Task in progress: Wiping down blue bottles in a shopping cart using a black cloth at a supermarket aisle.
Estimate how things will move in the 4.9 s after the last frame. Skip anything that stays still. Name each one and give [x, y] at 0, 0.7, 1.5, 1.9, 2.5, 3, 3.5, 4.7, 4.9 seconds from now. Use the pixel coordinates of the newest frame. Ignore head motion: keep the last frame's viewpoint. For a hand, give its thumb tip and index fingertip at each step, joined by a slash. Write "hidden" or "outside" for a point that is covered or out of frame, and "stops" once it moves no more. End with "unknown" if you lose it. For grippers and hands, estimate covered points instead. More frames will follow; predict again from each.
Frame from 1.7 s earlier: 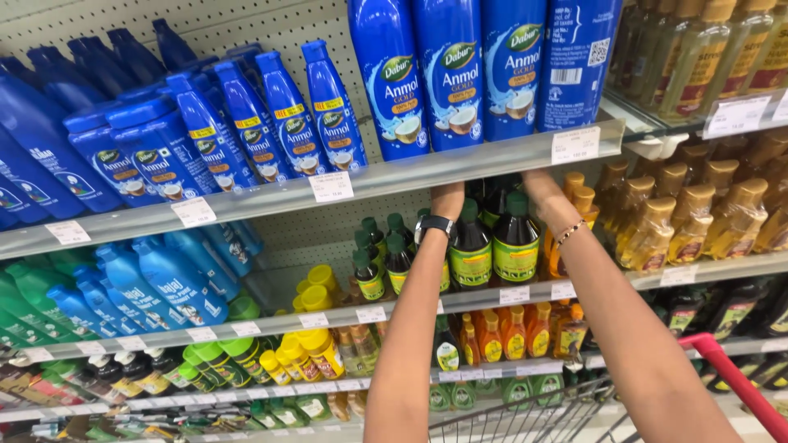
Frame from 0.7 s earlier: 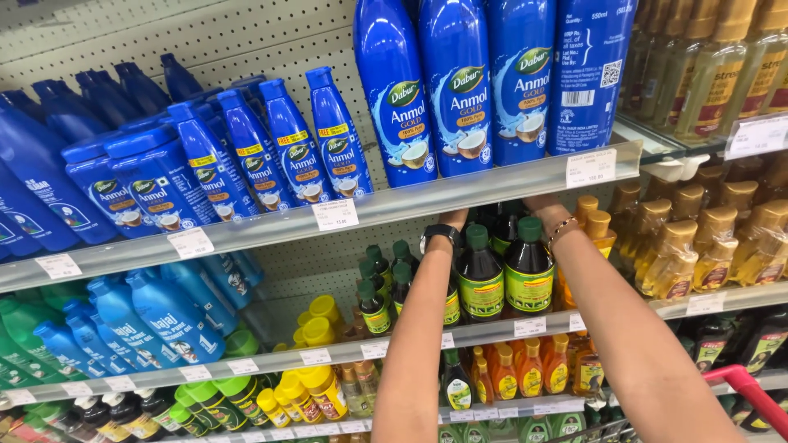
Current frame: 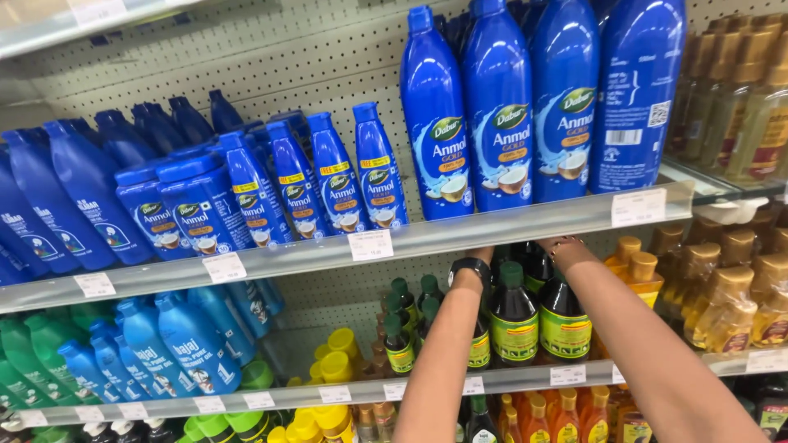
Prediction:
left hand: [492, 217]/[483, 209] [501, 209]/[498, 206] [499, 208]/[491, 205] [497, 212]/[492, 207] [487, 231]/[485, 224] [528, 305]/[491, 269] [583, 369]/[540, 311] [649, 383]/[641, 337] [626, 383]/[620, 337]
right hand: [527, 221]/[521, 211] [555, 259]/[543, 238] [621, 337]/[603, 305] [465, 212]/[464, 198] [493, 238]/[493, 230] [500, 315]/[513, 274] [552, 357]/[576, 321] [657, 326]/[651, 304] [642, 350]/[661, 318]

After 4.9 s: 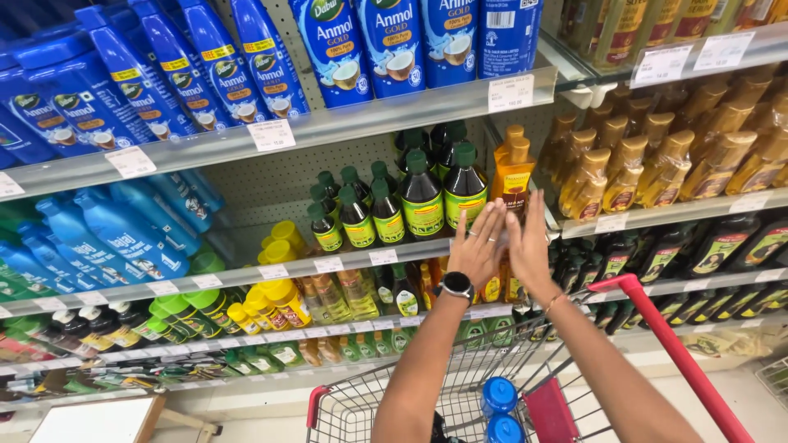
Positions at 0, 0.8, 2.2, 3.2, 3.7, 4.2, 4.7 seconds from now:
left hand: [504, 244]/[502, 208] [412, 279]/[406, 246] [355, 284]/[353, 252] [319, 215]/[333, 214] [314, 218]/[334, 215] [327, 216]/[340, 218] [332, 217]/[324, 211]
right hand: [512, 216]/[535, 190] [410, 279]/[417, 246] [361, 284]/[356, 253] [320, 283]/[319, 251] [318, 287]/[329, 252] [323, 286]/[333, 253] [331, 288]/[340, 257]

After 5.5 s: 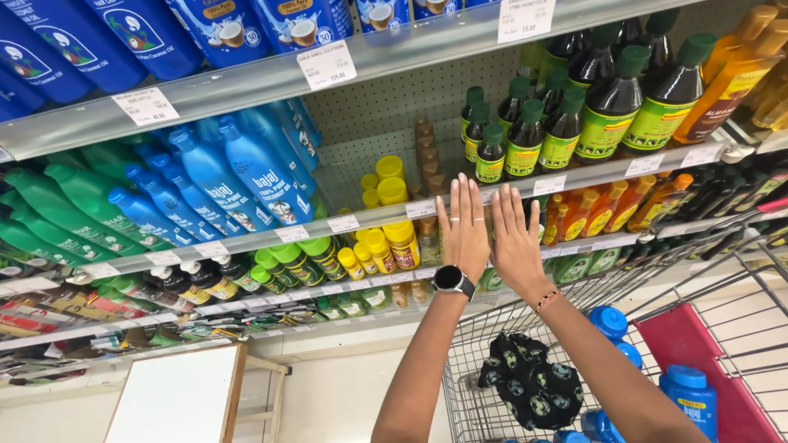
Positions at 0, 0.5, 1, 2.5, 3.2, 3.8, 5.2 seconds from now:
black patterned cloth: [533, 380] [533, 380] [533, 380] [533, 380] [534, 379] [553, 404] [547, 392]
left hand: [481, 216]/[469, 182] [477, 227]/[474, 194] [487, 246]/[483, 211] [531, 421]/[528, 391] [550, 419]/[535, 386] [539, 369]/[527, 369] [513, 348]/[509, 354]
right hand: [493, 235]/[499, 195] [487, 233]/[497, 193] [494, 247]/[494, 209] [538, 421]/[533, 399] [543, 389]/[542, 376] [552, 381]/[546, 375] [551, 393]/[539, 388]

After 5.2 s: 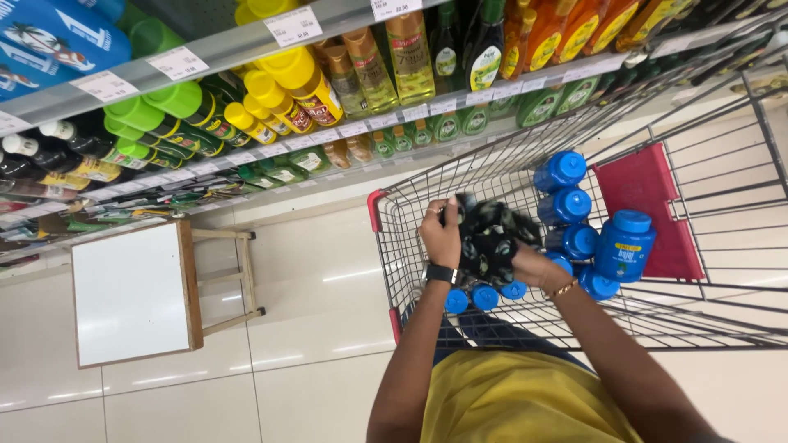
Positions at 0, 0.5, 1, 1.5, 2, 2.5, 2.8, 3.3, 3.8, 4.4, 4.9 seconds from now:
black patterned cloth: [492, 239] [492, 232] [503, 236] [497, 262] [497, 268] [489, 286] [499, 289] [572, 270] [636, 282] [664, 258] [623, 197]
large blue jar with yellow-striped label: [624, 246] [624, 246] [624, 246] [624, 246] [624, 246] [624, 246] [624, 246] [624, 246] [624, 246] [625, 230] [612, 226]
left hand: [455, 198]/[452, 205] [447, 220]/[439, 197] [500, 248]/[505, 236] [498, 258]/[501, 245] [501, 263]/[500, 250] [495, 285]/[495, 268] [503, 285]/[503, 267] [552, 259]/[554, 255] [595, 239]/[584, 223] [636, 253]/[599, 221] [619, 259]/[606, 200]
right hand: [498, 239]/[487, 236] [510, 230]/[506, 224] [504, 245]/[504, 225] [499, 246]/[497, 238] [500, 242]/[497, 246] [498, 259]/[492, 262] [504, 258]/[498, 262] [582, 242]/[581, 246] [680, 242]/[685, 240] [686, 228]/[694, 211] [628, 245]/[630, 192]

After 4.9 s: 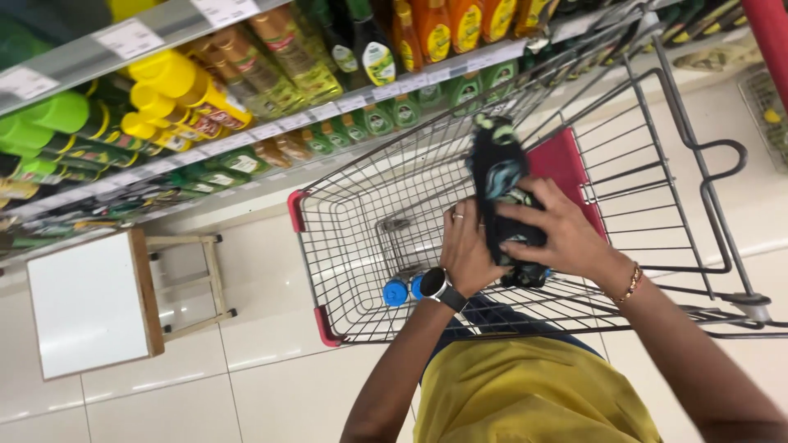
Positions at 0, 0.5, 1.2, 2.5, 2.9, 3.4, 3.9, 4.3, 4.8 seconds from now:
black patterned cloth: [507, 197] [491, 231] [515, 227] [541, 183] [460, 186] [528, 199] [508, 282] [504, 277] [530, 272]
large blue jar with yellow-striped label: [492, 228] [451, 240] [484, 227] [493, 252] [501, 256] [493, 239] [482, 226] [493, 229] [487, 239]
left hand: [515, 256]/[494, 200] [478, 260]/[457, 212] [487, 251]/[457, 198] [519, 270]/[452, 199] [471, 251]/[481, 212] [528, 262]/[438, 197] [521, 262]/[424, 182] [494, 286]/[448, 183] [517, 274]/[450, 193]
right hand: [511, 245]/[505, 194] [513, 263]/[500, 239] [526, 217]/[520, 203] [539, 226]/[538, 216] [560, 196]/[525, 179] [546, 186]/[522, 176] [532, 200]/[503, 196] [525, 203]/[499, 204] [530, 187]/[523, 185]

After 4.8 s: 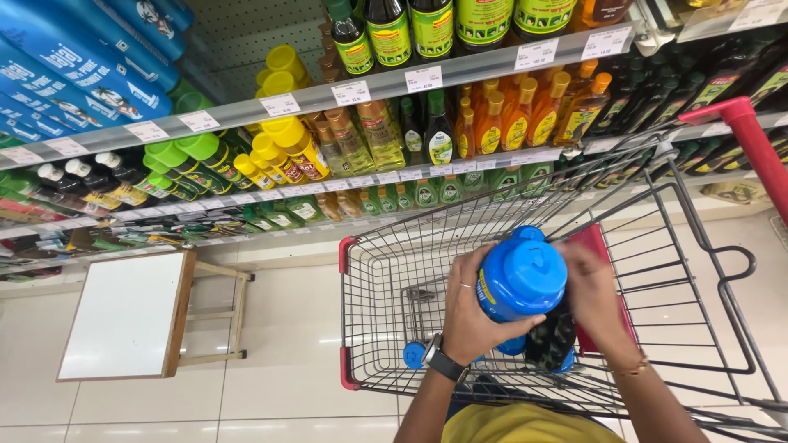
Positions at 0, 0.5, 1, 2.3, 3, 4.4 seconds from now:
black patterned cloth: [552, 335] [537, 256] [558, 266] [560, 289] [548, 269] [510, 290]
large blue jar with yellow-striped label: [520, 281] [502, 282] [505, 281] [498, 266] [496, 271] [486, 259]
left hand: [542, 321]/[491, 243] [523, 311]/[490, 243] [518, 306]/[498, 251] [500, 292]/[488, 239] [501, 294]/[506, 246] [492, 268]/[456, 234]
right hand: [556, 258]/[550, 256] [550, 274]/[544, 246] [574, 286]/[554, 235] [555, 259]/[561, 250] [522, 274]/[536, 244] [488, 292]/[496, 265]

